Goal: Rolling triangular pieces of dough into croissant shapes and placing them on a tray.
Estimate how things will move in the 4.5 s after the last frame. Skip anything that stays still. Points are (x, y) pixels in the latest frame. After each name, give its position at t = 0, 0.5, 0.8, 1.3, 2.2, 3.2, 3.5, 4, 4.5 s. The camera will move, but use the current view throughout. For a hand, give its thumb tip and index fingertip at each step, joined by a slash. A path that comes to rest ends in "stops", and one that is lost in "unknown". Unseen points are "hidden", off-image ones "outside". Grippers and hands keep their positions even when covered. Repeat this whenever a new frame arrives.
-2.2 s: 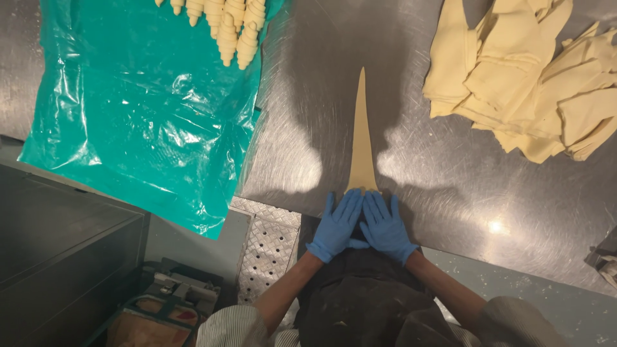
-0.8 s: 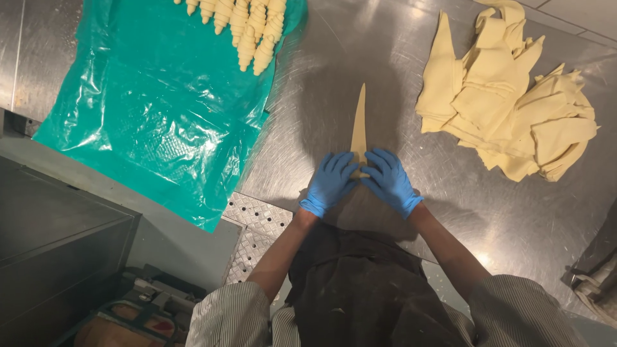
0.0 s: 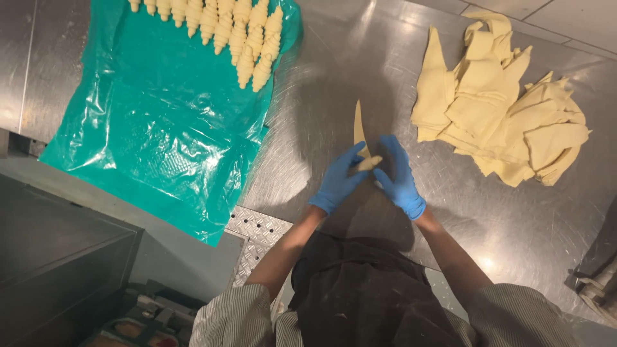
triangular croissant dough piece: (363, 160) (385, 170) (392, 174) (395, 180) (398, 180) (400, 172) (381, 157) (280, 100) (265, 69)
left hand: (367, 171)/(365, 147) (375, 180)/(382, 166) (381, 187)/(390, 172) (393, 195)/(399, 177) (399, 197)/(411, 178) (390, 186)/(401, 170) (354, 165)/(367, 146) (244, 91)/(243, 75) (234, 67)/(223, 49)
right hand: (376, 170)/(388, 140) (393, 182)/(390, 145) (410, 201)/(404, 161) (412, 203)/(407, 159) (418, 197)/(417, 156) (416, 183)/(415, 150) (381, 154)/(376, 124) (309, 113)/(308, 84) (337, 119)/(341, 98)

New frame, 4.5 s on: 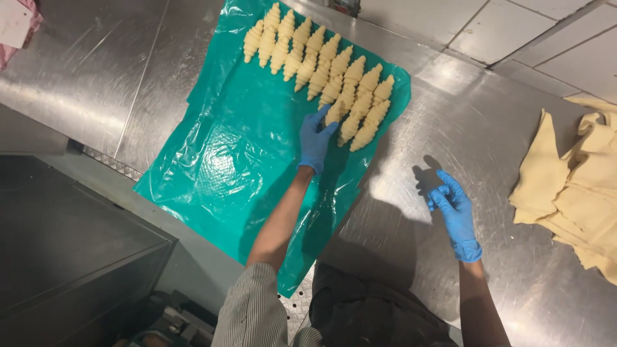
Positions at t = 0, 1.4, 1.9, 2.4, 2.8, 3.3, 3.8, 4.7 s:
triangular croissant dough piece: hidden hidden hidden hidden (536, 280) (505, 267) (506, 262) (513, 237)
left hand: (337, 125)/(328, 106) (423, 303)/(419, 296) unknown

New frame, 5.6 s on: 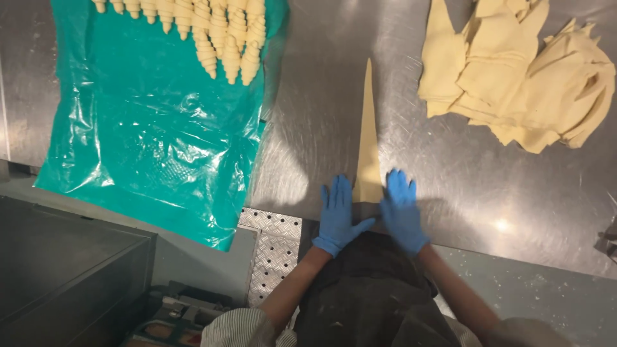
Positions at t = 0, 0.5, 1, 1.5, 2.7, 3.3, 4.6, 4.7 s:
triangular croissant dough piece: (368, 149) (368, 149) (366, 157) (366, 152) (366, 159) (365, 159) (378, 192) (382, 193)
left hand: (373, 221)/(345, 180) (367, 233)/(347, 195) (369, 247)/(360, 210) (364, 228)/(363, 190) (361, 193)/(363, 181) (362, 186)/(365, 166) (368, 200)/(375, 178) (369, 203)/(376, 180)
right hand: (382, 197)/(391, 175) (374, 221)/(386, 195) (367, 234)/(374, 209) (360, 218)/(370, 190) (369, 195)/(372, 185) (370, 186)/(374, 174) (390, 205)/(380, 156) (396, 206)/(385, 161)

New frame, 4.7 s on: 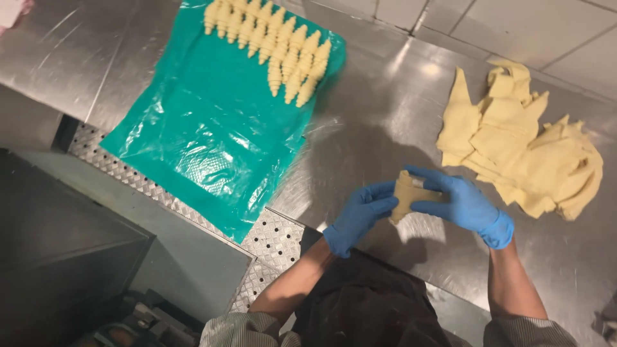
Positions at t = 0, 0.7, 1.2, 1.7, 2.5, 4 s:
triangular croissant dough piece: (405, 195) (434, 223) (429, 227) (426, 224) (427, 212) (351, 153)
left hand: (394, 201)/(400, 186) (432, 237)/(438, 216) (425, 233)/(430, 214) (424, 232)/(435, 214) (424, 222)/(434, 206) (331, 153)/(345, 140)
right hand: (416, 207)/(412, 169) (449, 232)/(443, 194) (448, 234)/(443, 196) (444, 231)/(438, 196) (446, 224)/(442, 188) (359, 144)/(355, 120)

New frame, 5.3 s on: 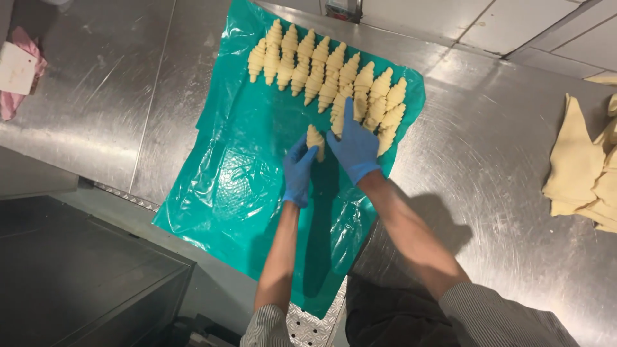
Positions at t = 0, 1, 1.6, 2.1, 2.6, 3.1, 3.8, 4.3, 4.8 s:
triangular croissant dough piece: (340, 116) (360, 123) (371, 137) stops
triangular croissant dough piece: (315, 143) (346, 114) (356, 131) stops
left hand: (316, 147)/(310, 132) (345, 126)/(340, 110) (334, 137)/(321, 116) (489, 268)/(491, 238) (565, 305)/(570, 277) (595, 288)/(602, 266) outside outside outside
right hand: (329, 133)/(351, 97) (348, 136)/(366, 130) (429, 231)/(440, 233) outside outside outside outside outside outside

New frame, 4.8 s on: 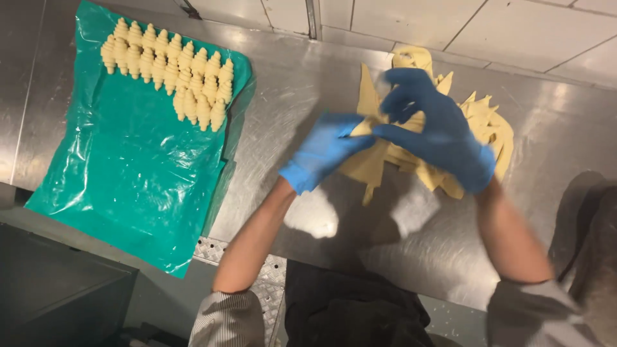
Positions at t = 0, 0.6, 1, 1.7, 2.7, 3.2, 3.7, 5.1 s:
triangular croissant dough piece: (366, 154) (318, 212) (323, 208) (318, 193) (309, 173) (311, 177) (311, 177) (306, 171)
left hand: (372, 143)/(376, 131) (318, 234)/(312, 217) (319, 265)/(314, 248) (341, 266)/(327, 225) (342, 263)/(327, 222) (328, 243)/(302, 208) (325, 256)/(303, 222) (325, 266)/(315, 218)
right hand: (379, 132)/(386, 83) (334, 188)/(326, 183) (323, 187)/(318, 184) (318, 149)/(313, 149) (305, 86)/(302, 93) (337, 168)/(343, 147) (330, 245)/(335, 222) (320, 242)/(324, 216)

